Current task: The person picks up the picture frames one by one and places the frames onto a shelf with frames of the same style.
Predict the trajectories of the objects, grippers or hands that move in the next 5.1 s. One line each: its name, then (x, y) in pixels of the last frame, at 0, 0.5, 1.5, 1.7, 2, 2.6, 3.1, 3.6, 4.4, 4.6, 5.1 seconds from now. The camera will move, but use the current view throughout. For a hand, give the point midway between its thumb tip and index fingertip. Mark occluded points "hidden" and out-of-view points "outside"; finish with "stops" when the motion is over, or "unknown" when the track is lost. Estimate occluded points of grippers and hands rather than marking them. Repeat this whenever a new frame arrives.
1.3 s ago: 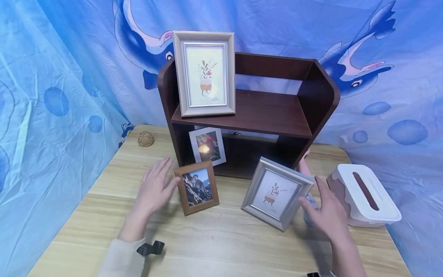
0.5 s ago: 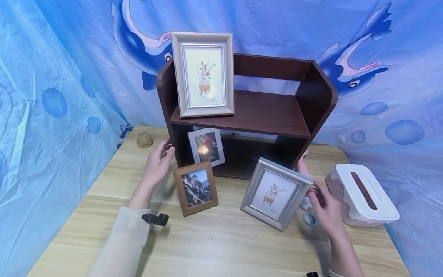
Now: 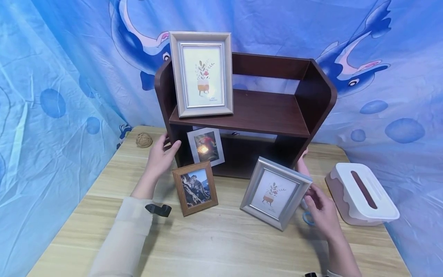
silver picture frame with flower print: (275, 193) (275, 193) (276, 193) (280, 190) (286, 182) (293, 160) (290, 129) (291, 96) (284, 74) (286, 70) (284, 74)
right hand: (306, 191) (293, 198) (293, 202) (299, 200) (308, 191) (321, 166) (321, 131) (323, 95) (302, 75) (301, 72) (298, 74)

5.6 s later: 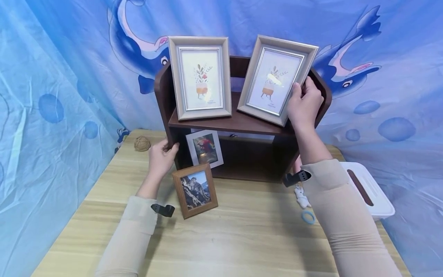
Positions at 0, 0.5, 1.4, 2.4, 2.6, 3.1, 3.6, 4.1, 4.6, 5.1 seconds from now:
left hand: (171, 143) (172, 142) (172, 143) (172, 142) (172, 142) (172, 143) (172, 142) (172, 142) (166, 151) (164, 163)
right hand: (294, 82) (296, 79) (297, 93) (304, 138) (307, 145) (309, 155) (309, 157) (305, 158) (295, 158) (286, 157)

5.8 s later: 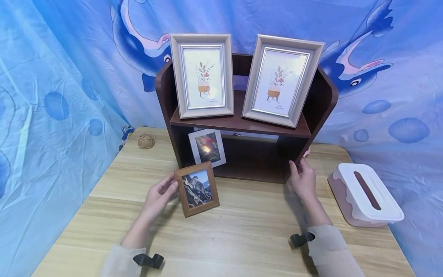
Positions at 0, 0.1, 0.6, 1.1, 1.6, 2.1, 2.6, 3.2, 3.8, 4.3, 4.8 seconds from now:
brown wooden frame with mountain photo: (197, 189) (197, 189) (197, 188) (198, 189) (204, 190) (217, 187) (229, 181) (242, 172) (252, 163) (255, 157) (260, 151)
left hand: (170, 180) (172, 183) (176, 191) (177, 193) (184, 192) (197, 185) (210, 179) (224, 170) (235, 159) (239, 151) (242, 144)

